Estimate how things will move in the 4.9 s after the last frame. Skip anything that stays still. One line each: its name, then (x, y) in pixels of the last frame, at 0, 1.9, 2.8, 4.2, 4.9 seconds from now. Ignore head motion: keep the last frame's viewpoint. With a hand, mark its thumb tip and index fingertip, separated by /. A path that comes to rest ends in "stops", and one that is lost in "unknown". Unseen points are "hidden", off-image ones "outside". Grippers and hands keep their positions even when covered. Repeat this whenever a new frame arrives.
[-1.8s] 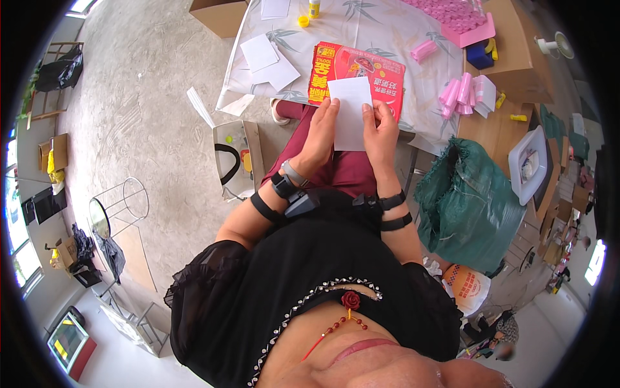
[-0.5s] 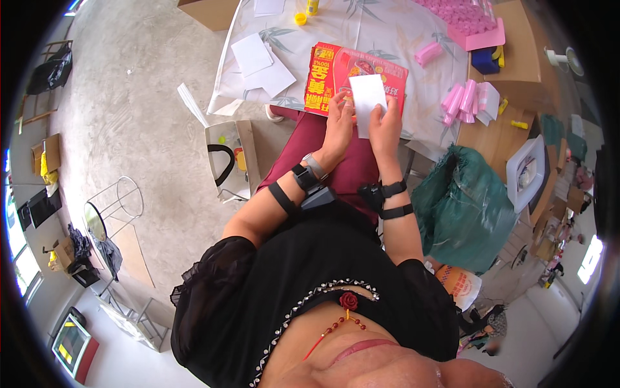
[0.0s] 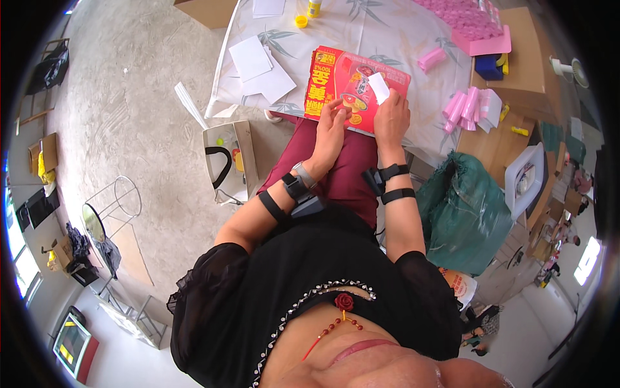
white paper card: (383, 97) (366, 94) stops
yellow glue stick: (314, 8) (314, 8) (357, 91) (360, 100) (361, 101)
left hand: (341, 110)/(342, 103) (310, 24)/(291, 9) (347, 91)/(352, 90) (354, 120)/(355, 95) (354, 122)/(352, 95)
right hand: (386, 101)/(391, 92) (363, 101)/(364, 94) (357, 100)/(362, 93) unknown

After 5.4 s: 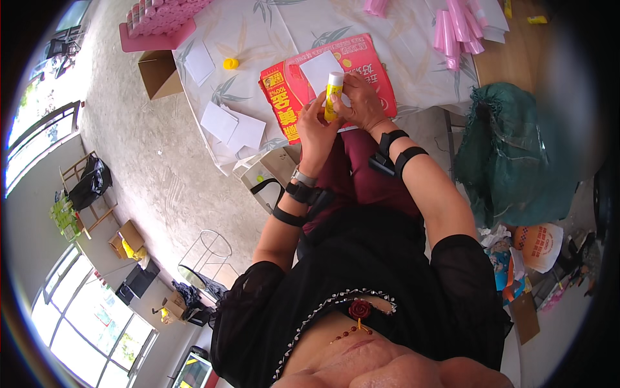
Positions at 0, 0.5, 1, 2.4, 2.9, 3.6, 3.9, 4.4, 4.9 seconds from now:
yellow glue stick: (333, 96) (293, 79) (273, 76) (303, 97) (304, 98) (265, 73) (295, 75) (307, 75) (310, 72)
left hand: (342, 119)/(325, 94) (292, 90)/(278, 81) (260, 79)/(257, 70) (293, 94)/(318, 61) (294, 94)/(319, 63) (288, 70)/(281, 60) (313, 79)/(303, 69) (320, 78)/(311, 67) (328, 75)/(318, 67)
right hand: (332, 98)/(334, 86) (332, 96)/(330, 88) (332, 95)/(331, 90) (336, 113)/(331, 89) (339, 113)/(331, 89) (338, 112)/(329, 89) (337, 110)/(329, 89) stops

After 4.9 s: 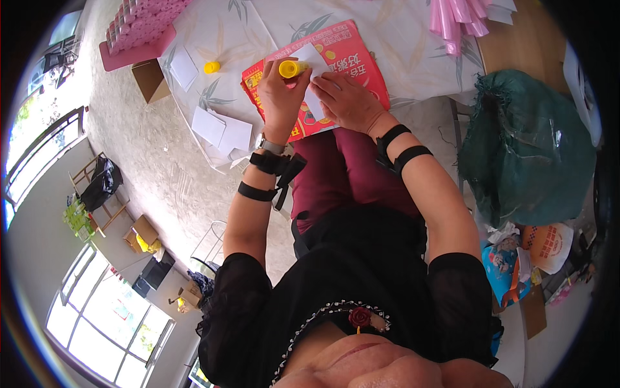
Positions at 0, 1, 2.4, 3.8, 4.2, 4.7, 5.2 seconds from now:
yellow glue stick: (290, 69) (308, 60) (304, 57) (292, 57) (292, 48) (294, 45) (289, 48)
left hand: (310, 70)/(298, 62) (324, 64)/(311, 56) (318, 62)/(308, 55) (305, 59)/(296, 54) (306, 53)/(297, 47) (310, 50)/(300, 43) (304, 53)/(294, 46)

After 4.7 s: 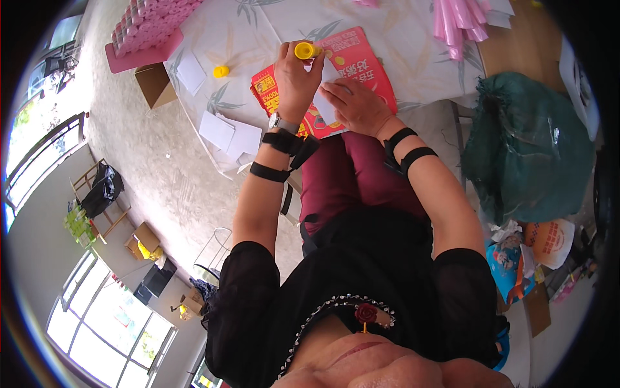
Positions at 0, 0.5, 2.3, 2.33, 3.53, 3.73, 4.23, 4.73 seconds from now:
yellow glue stick: (307, 50) (302, 53) (292, 84) (296, 84) (308, 70) (303, 54) (308, 58) (319, 69)
left hand: (322, 55)/(312, 48) (317, 58)/(307, 51) (303, 81)/(295, 74) (308, 84)/(302, 77) (324, 71)/(314, 62) (319, 60)/(310, 51) (322, 60)/(313, 51) (334, 71)/(327, 64)

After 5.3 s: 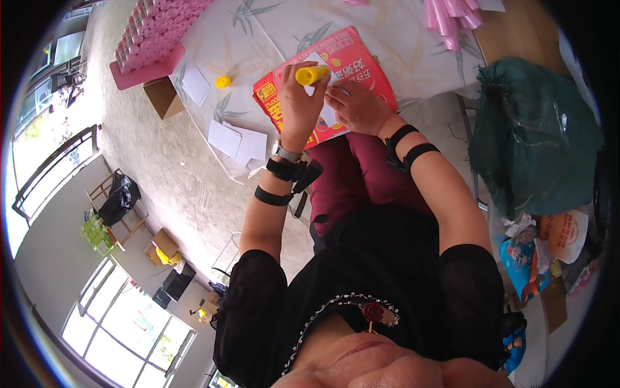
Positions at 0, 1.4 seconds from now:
left hand: (326, 74)/(316, 67) (319, 84)/(309, 75)

